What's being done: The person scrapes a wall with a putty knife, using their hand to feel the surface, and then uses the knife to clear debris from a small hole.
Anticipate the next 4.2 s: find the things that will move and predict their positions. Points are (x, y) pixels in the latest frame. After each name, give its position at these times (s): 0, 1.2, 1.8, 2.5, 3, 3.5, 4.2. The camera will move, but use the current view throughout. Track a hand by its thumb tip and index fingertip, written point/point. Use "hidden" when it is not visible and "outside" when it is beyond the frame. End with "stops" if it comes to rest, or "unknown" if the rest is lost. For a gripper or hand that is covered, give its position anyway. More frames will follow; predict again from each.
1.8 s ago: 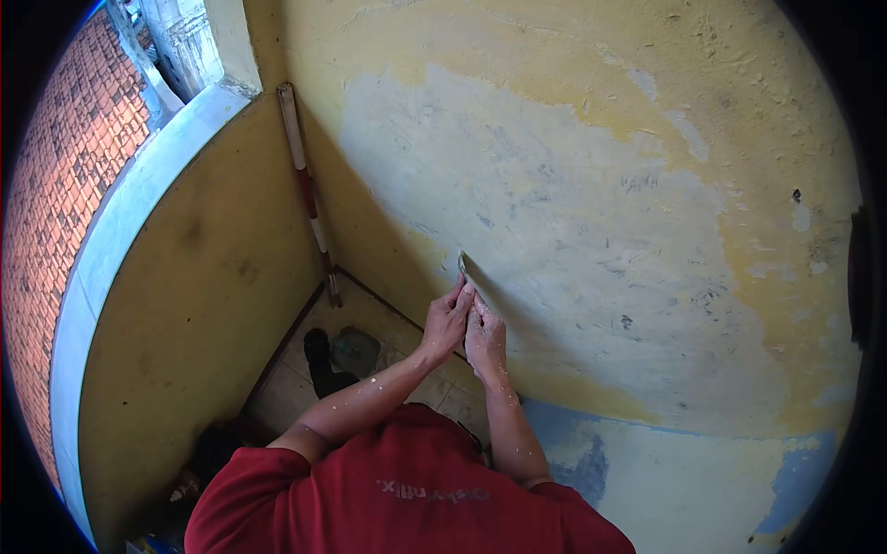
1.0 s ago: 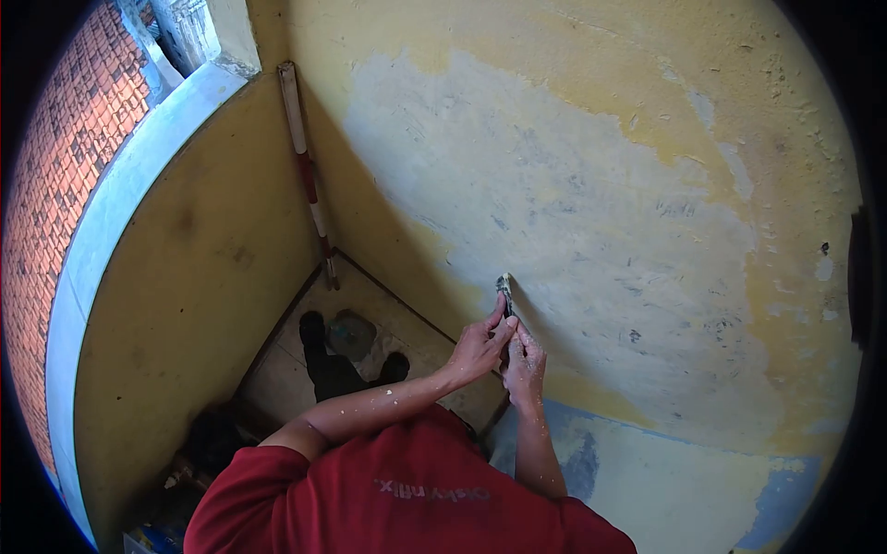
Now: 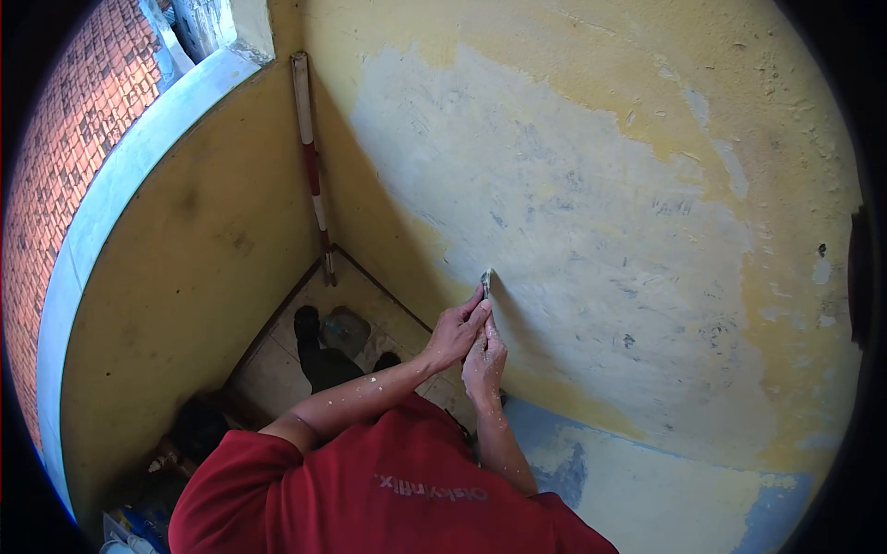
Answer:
metal putty knife: (486, 288) (512, 279) (450, 254) (453, 260) (433, 256) (454, 260) (452, 256)
left hand: (486, 306)/(483, 289) (519, 308)/(511, 282) (455, 272)/(448, 262) (455, 280)/(450, 267) (443, 267)/(448, 263) (455, 277)/(454, 252) (451, 276)/(457, 263)
right hand: (485, 325)/(487, 307) (519, 327)/(514, 308) (461, 291)/(459, 274) (456, 297)/(457, 278) (442, 286)/(442, 277) (458, 293)/(450, 278) (450, 290)/(449, 281)

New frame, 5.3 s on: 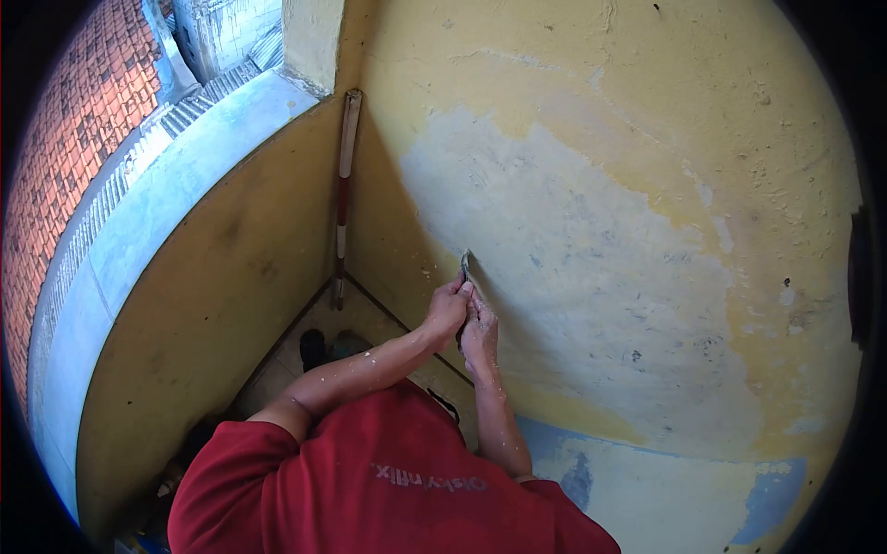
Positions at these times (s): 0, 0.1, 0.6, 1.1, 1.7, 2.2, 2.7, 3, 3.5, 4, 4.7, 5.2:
metal putty knife: (464, 271) (476, 275) (461, 286) (475, 292) (467, 293) (481, 292) (497, 295) (487, 292) (469, 282) (507, 289) (538, 299) (480, 285)
left hand: (471, 283)/(477, 280) (474, 286)/(482, 285) (468, 298)/(475, 297) (482, 302)/(487, 302) (470, 309)/(477, 306) (486, 306)/(493, 306) (496, 306)/(503, 305) (487, 306)/(495, 305) (480, 298)/(486, 291) (503, 304)/(511, 304) (538, 324)/(527, 302) (479, 295)/(484, 295)
right hand: (470, 300)/(468, 285) (479, 301)/(476, 286) (473, 313)/(471, 298) (484, 314)/(481, 301) (475, 316)/(472, 303) (489, 323)/(486, 311) (506, 323)/(501, 310) (496, 319)/(494, 306) (479, 314)/(480, 300) (506, 315)/(501, 299) (542, 333)/(529, 320) (484, 315)/(480, 302)

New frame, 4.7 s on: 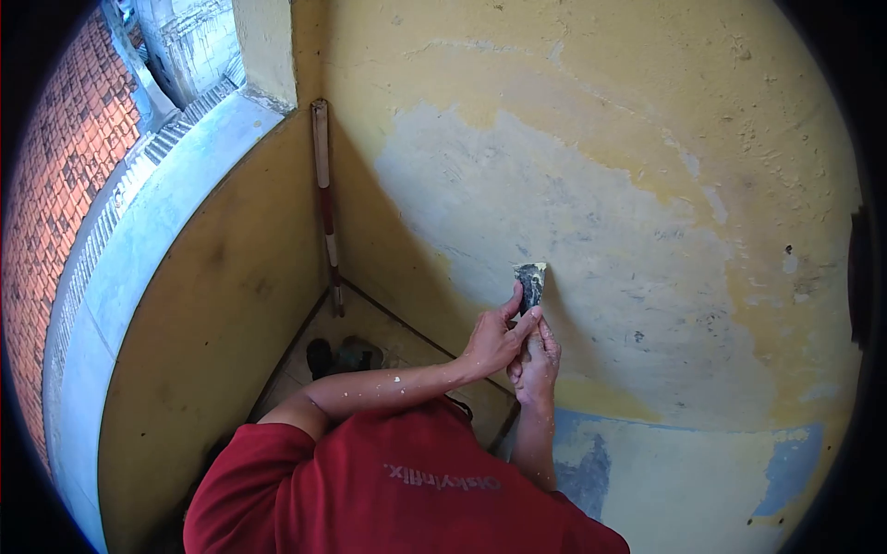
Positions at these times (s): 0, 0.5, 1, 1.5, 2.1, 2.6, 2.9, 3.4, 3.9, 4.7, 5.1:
metal putty knife: (529, 289) (472, 279) (443, 272) (436, 274) (441, 275) (457, 281) (454, 279) (445, 271) (435, 263) (450, 264) (438, 257)
left hand: (532, 315)/(519, 293) (472, 290)/(477, 289) (452, 283)/(459, 283) (448, 284)/(454, 283) (451, 288)/(459, 290) (465, 290)/(473, 292) (461, 289)/(468, 289) (452, 284)/(460, 285) (443, 269)/(452, 267) (453, 275)/(462, 276) (444, 268)/(453, 270)
right hand: (537, 323)/(523, 312) (478, 310)/(473, 297) (453, 295)/(450, 284) (447, 297)/(447, 287) (450, 303)/(450, 294) (465, 308)/(462, 298) (462, 303)/(457, 292) (455, 295)/(449, 285) (447, 287)/(446, 275) (457, 293)/(450, 281) (447, 284)/(438, 274)

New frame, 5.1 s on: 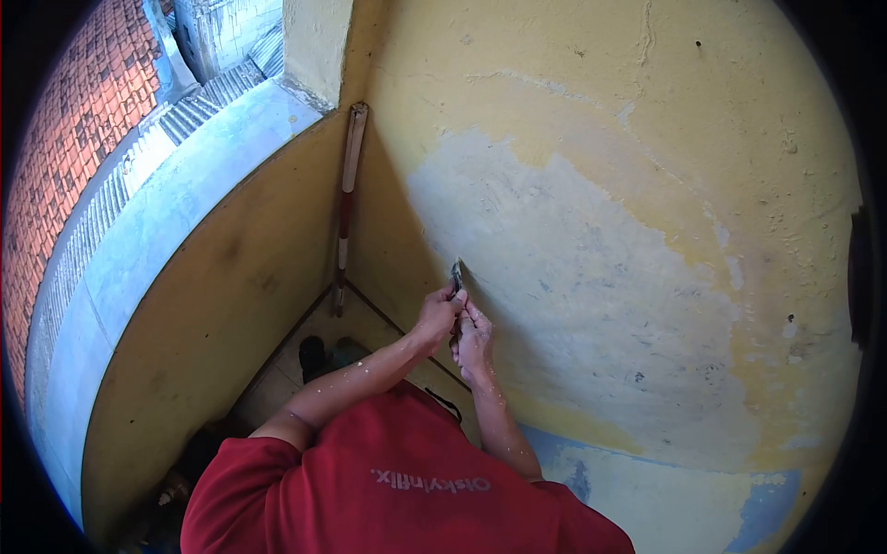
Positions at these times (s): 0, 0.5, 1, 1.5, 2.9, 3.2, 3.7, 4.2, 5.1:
metal putty knife: (457, 280) (450, 277) (439, 280) (466, 301) (459, 301) (457, 298) (447, 295) (454, 299) (509, 347)
left hand: (462, 292)/(470, 294) (453, 289)/(461, 291) (446, 289)/(453, 291) (470, 316)/(476, 318) (463, 311)/(471, 312) (462, 310)/(470, 313) (457, 306)/(461, 307) (459, 305)/(466, 309) (509, 355)/(516, 355)
right hand: (464, 308)/(455, 296) (456, 310)/(450, 296) (449, 307)/(445, 294) (472, 332)/(470, 317) (466, 329)/(463, 315) (467, 325)/(463, 311) (459, 323)/(459, 310) (463, 323)/(459, 314) (516, 375)/(513, 359)

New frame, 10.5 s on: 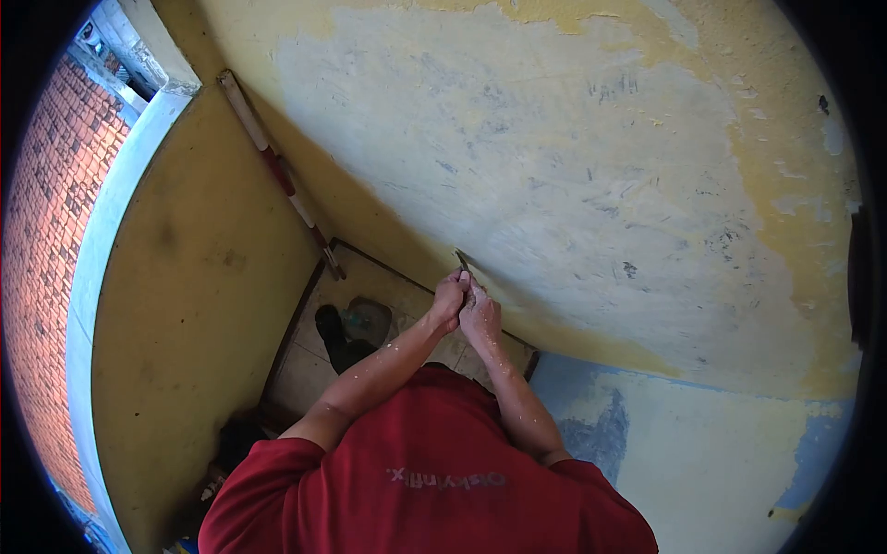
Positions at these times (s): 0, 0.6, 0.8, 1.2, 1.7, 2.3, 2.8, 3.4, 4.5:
metal putty knife: (463, 265) (457, 266) (457, 266) (459, 262) (444, 257) (450, 256) (445, 254) (445, 252) (461, 257)
left hand: (468, 275)/(472, 275) (464, 275)/(468, 276) (466, 273)/(473, 274) (464, 271)/(471, 272) (456, 264)/(462, 265) (452, 264)/(460, 257) (453, 261)/(461, 257) (455, 263)/(457, 260) (469, 270)/(473, 253)
right hand: (469, 290)/(466, 276) (465, 289)/(463, 276) (468, 287)/(465, 276) (471, 285)/(466, 273) (455, 280)/(454, 269) (455, 283)/(450, 269) (458, 282)/(454, 266) (454, 280)/(449, 269) (471, 283)/(467, 270)

